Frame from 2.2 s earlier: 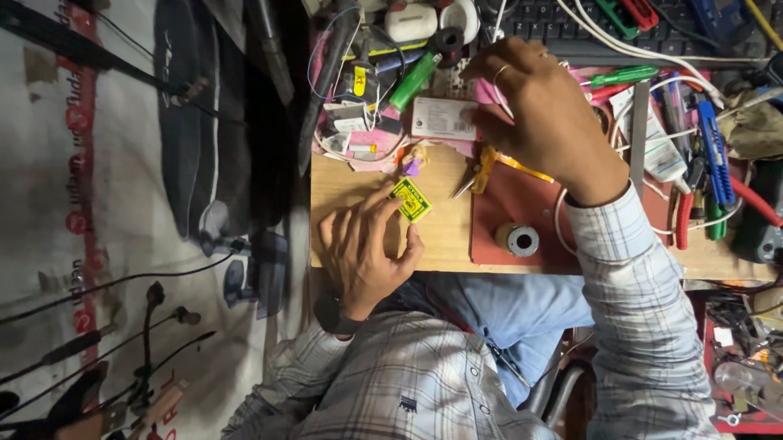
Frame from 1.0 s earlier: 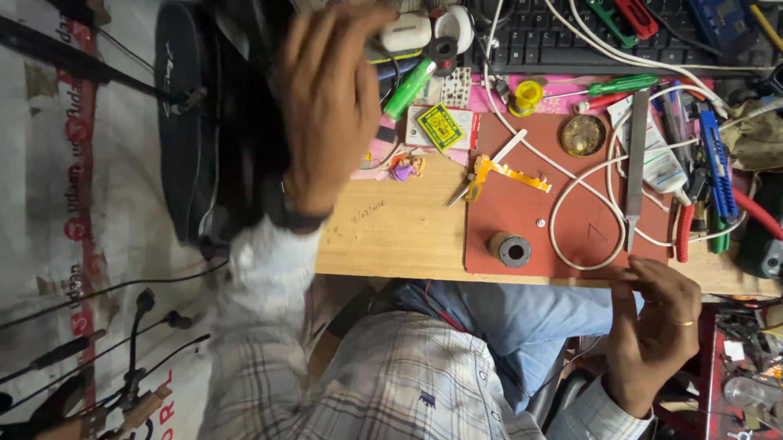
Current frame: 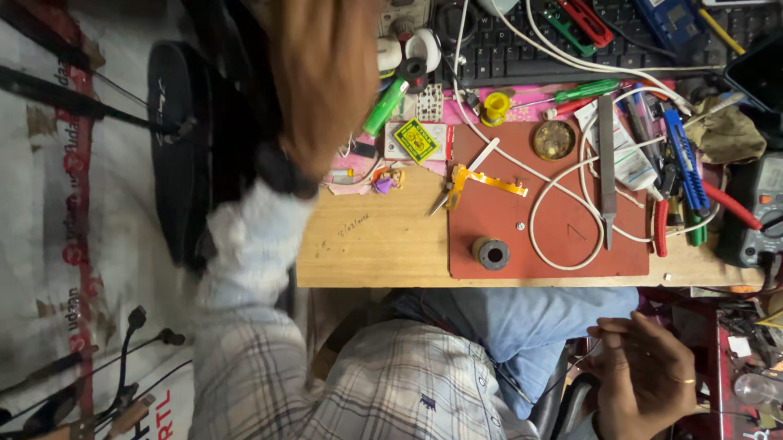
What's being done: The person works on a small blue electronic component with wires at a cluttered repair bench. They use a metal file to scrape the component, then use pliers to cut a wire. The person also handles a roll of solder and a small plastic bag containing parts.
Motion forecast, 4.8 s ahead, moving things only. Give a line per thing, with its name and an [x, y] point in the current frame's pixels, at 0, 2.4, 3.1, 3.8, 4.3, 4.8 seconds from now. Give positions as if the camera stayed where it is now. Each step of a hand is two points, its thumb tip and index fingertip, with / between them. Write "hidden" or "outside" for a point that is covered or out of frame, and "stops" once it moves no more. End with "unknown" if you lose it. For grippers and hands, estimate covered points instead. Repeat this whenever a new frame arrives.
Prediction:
pink bubble-wrap packet: hidden [507, 232] [489, 192] [481, 185] [483, 185] [492, 188]
yellow packet with white label: hidden outside [518, 73] [552, 122] [539, 171] [585, 148]
left hand: [376, 56]/[383, 24] [483, 245]/[483, 226] [471, 191]/[469, 173] [462, 185]/[461, 167] [463, 185]/[461, 167] [459, 183]/[466, 163]
right hand: [611, 332]/[637, 319] outside [553, 79]/[584, 91] [587, 138]/[603, 128] [575, 187]/[595, 197] [630, 166]/[634, 165]

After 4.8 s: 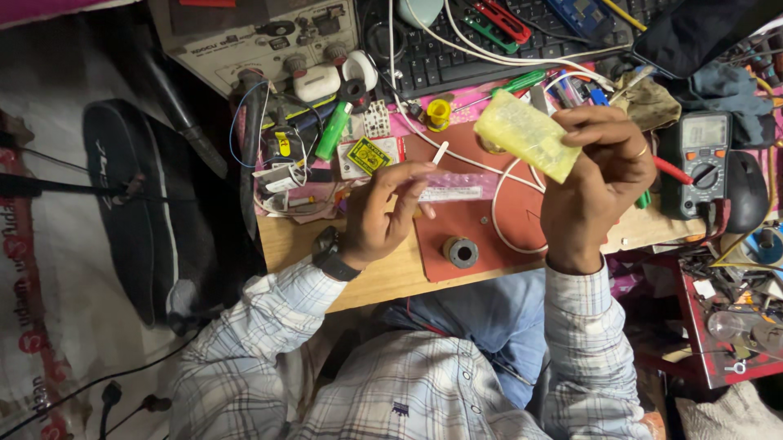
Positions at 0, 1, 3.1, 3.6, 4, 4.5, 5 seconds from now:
yellow matchbox: [367, 155] [367, 155] [367, 155] [373, 156] [352, 165] [316, 126] [325, 123]
flat white box with red edge: [383, 152] [383, 152] [383, 152] [382, 147] [367, 146] [342, 104] [351, 109]
yellow packet with white label: [527, 136] [473, 157] hidden hidden hidden hidden hidden
left hand: [420, 188]/[424, 168] [441, 182]/[426, 167] [457, 196]/[453, 182] [388, 173]/[378, 131] [370, 175]/[354, 130] [333, 140]/[312, 88] [340, 136]/[329, 86]
right hand: [569, 145]/[572, 144] [490, 176]/[499, 154] outside [599, 217]/[623, 208] [644, 269]/[665, 268] [615, 278]/[629, 278] [614, 285]/[626, 285]

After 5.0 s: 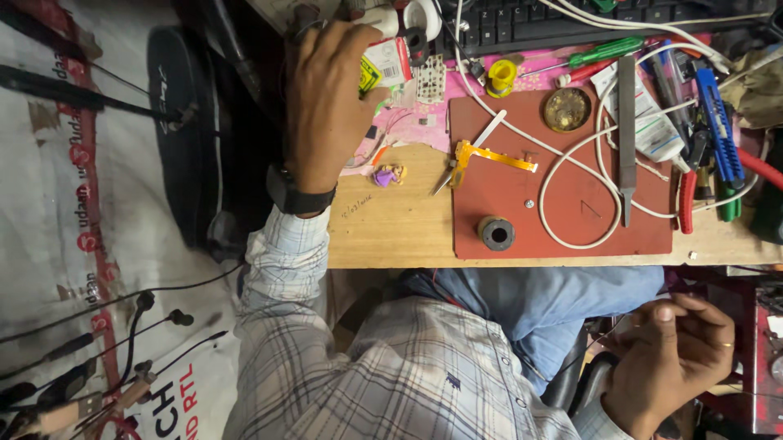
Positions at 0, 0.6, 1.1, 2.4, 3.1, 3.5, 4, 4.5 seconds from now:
yellow matchbox: [367, 76] hidden hidden hidden hidden [364, 123] stops
flat white box with red edge: [387, 62] [416, 69] [432, 113] stops
small clear plastic parts bag: hidden hidden hidden hidden [443, 107] [551, 243] [562, 279] [561, 281]
left hand: [383, 92]/[375, 34] [404, 115]/[398, 96] [411, 117]/[396, 104] [409, 102]/[409, 93] [417, 92]/[414, 83] [497, 246]/[508, 231] [519, 317]/[531, 311] [524, 323]/[531, 321]
right hand: [658, 307]/[673, 309] [651, 310]/[664, 317] [655, 324]/[670, 329] [657, 342]/[671, 345] [648, 341]/[666, 346] [641, 342]/[640, 329] [583, 296]/[586, 294] [584, 292]/[591, 285]

